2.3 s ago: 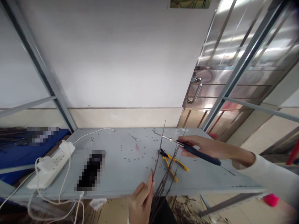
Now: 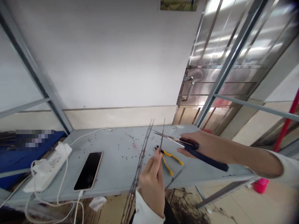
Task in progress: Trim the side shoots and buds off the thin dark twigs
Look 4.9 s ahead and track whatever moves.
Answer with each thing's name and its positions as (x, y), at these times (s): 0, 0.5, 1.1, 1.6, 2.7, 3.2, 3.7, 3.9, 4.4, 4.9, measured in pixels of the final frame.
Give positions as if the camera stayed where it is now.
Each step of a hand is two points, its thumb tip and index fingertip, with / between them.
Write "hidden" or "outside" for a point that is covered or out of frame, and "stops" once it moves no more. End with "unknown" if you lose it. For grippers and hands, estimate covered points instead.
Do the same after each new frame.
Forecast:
dark-handled scissors: (188, 147) (189, 146) (202, 142) (206, 158) (198, 158) stops
yellow-handled cutting pliers: (167, 157) (167, 157) (167, 157) (167, 157) (169, 150) (176, 158) (176, 156) (175, 156) (174, 157) (170, 154)
thin dark branched twig: (159, 152) (158, 150) (147, 149) (151, 150) (150, 153) (153, 153) (153, 154) (150, 155) (151, 158) (150, 158)
left hand: (159, 162)/(161, 148) (158, 161)/(160, 150) (148, 154)/(148, 148) (149, 156)/(149, 151) (148, 154)/(150, 154) (150, 158)/(151, 156) (151, 159)/(152, 157) stops
right hand: (178, 150)/(190, 151) (179, 147)/(196, 149) (192, 147)/(198, 139) (203, 158)/(211, 165) (172, 157)/(170, 155) (181, 171)/(173, 158) (178, 168)/(172, 158) (177, 167)/(171, 158) (176, 167)/(170, 158) (169, 161)/(166, 154)

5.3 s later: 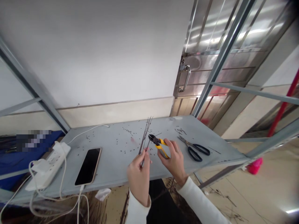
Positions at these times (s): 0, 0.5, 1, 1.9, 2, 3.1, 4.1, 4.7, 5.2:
yellow-handled cutting pliers: (160, 144) (160, 145) (159, 153) (166, 153) (166, 153) (169, 161) (171, 149) (170, 158) (183, 171)
thin dark branched twig: (145, 151) (150, 150) (148, 151) (148, 153) (148, 154) (155, 153) (150, 152) (150, 151) (147, 151)
left hand: (148, 152)/(148, 149) (150, 152)/(151, 149) (145, 153)/(149, 153) (151, 153)/(153, 154) (151, 153)/(153, 153) (154, 150)/(157, 153) (150, 149)/(150, 159) (149, 149)/(150, 157) (147, 148)/(149, 157)
right hand: (159, 150)/(162, 140) (159, 152)/(160, 141) (158, 165)/(156, 159) (163, 163)/(161, 154) (164, 159)/(163, 150) (173, 178)/(166, 169) (171, 157)/(173, 148) (170, 173)/(168, 170) (189, 192)/(176, 182)

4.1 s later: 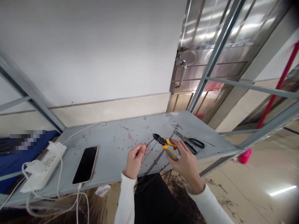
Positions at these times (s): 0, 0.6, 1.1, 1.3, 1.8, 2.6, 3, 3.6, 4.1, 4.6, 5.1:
yellow-handled cutting pliers: (167, 144) (166, 153) (178, 165) (208, 149) (221, 153) (159, 142) (160, 147) stops
thin dark branched twig: (147, 148) (146, 147) (144, 147) (141, 147) (142, 145) (136, 143) (137, 142) (147, 144) (153, 144) (147, 144) (140, 142)
left hand: (147, 145)/(147, 154) (146, 145)/(147, 153) (144, 145)/(146, 153) (141, 145)/(143, 152) (142, 144)/(144, 151) (138, 141)/(141, 147) (138, 140)/(141, 146) (132, 135)/(135, 129) (150, 150)/(155, 153) (148, 148)/(148, 151) (141, 145)/(143, 147)
right hand: (168, 152)/(169, 143) (167, 167)/(165, 164) (184, 184)/(172, 176) (204, 159)/(193, 155) (208, 149)/(208, 147) (156, 147)/(159, 141) (148, 153)/(142, 151) (147, 141)/(146, 142) (156, 133)/(156, 132) (173, 137)/(169, 126) (239, 153)/(231, 153)

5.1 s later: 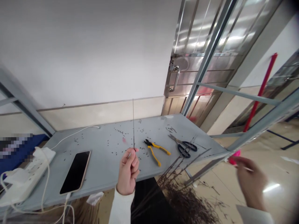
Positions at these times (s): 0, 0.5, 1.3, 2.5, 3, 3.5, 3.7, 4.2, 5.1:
dark-handled scissors: (182, 145) (182, 146) (187, 126) (153, 135) (144, 154) (146, 153) (149, 152) (152, 155) (160, 155)
thin dark branched twig: (134, 147) (128, 147) (123, 152) (127, 152) (131, 149) (135, 150) (136, 151) (137, 150) (144, 153)
left hand: (135, 150)/(137, 152) (129, 151)/(131, 153) (123, 156)/(128, 159) (126, 156)/(130, 159) (131, 152)/(133, 154) (137, 153)/(138, 156) (137, 154)/(137, 159) (138, 154)/(140, 156) (143, 160)/(145, 157)
right hand: (229, 157)/(221, 156) (185, 150)/(186, 146) (186, 130)/(187, 128) (153, 133)/(152, 138) (151, 152)/(147, 152) (148, 152)/(155, 148) (151, 149)/(158, 146) (152, 154)/(164, 149) (157, 151)/(168, 150)

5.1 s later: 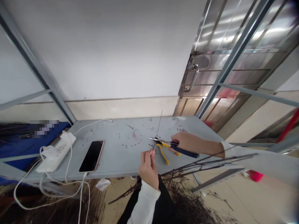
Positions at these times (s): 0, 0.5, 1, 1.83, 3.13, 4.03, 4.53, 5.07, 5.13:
dark-handled scissors: (174, 146) (175, 147) (172, 145) (190, 146) (194, 147) stops
yellow-handled cutting pliers: (165, 149) (165, 149) (165, 149) (165, 149) (160, 141) (165, 142) (161, 141) (161, 145) (161, 147)
thin dark branched twig: (154, 147) (152, 147) (154, 148) (145, 143) (149, 144) (152, 147) (151, 148) (149, 147) (149, 147)
left hand: (153, 154)/(154, 152) (151, 151)/(153, 150) (154, 149)/(158, 152) (144, 145)/(147, 151) (150, 147)/(153, 150) (152, 148)/(156, 154) (153, 148)/(154, 158) (151, 147)/(150, 157) (150, 147)/(150, 158)
right hand: (167, 147)/(179, 148) (167, 150)/(181, 150) (165, 151)/(173, 146) (187, 147)/(192, 147) (164, 150)/(161, 147) (172, 156)/(163, 147) (170, 146)/(164, 139) (164, 160)/(160, 152) (165, 163)/(162, 154)

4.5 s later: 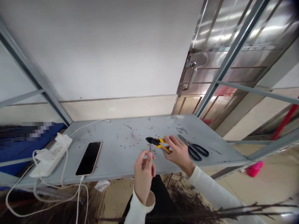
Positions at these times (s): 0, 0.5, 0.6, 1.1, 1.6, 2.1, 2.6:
yellow-handled cutting pliers: (160, 144) (160, 148) (160, 151) (177, 144) (209, 146) (158, 144) (158, 149)
thin dark branched twig: (150, 150) (148, 149) (147, 149) (141, 148) (144, 147) (142, 147) (134, 146)
left hand: (152, 150)/(153, 160) (149, 149)/(149, 160) (149, 149)/(148, 160) (143, 148)/(143, 157) (144, 148)/(145, 157) (143, 148)/(145, 156) (135, 145)/(138, 152)
right hand: (169, 147)/(162, 140) (163, 162)/(159, 153) (165, 165)/(161, 155) (176, 160)/(169, 149) (183, 140)/(182, 134) (162, 152)/(160, 142) (162, 148)/(160, 143)

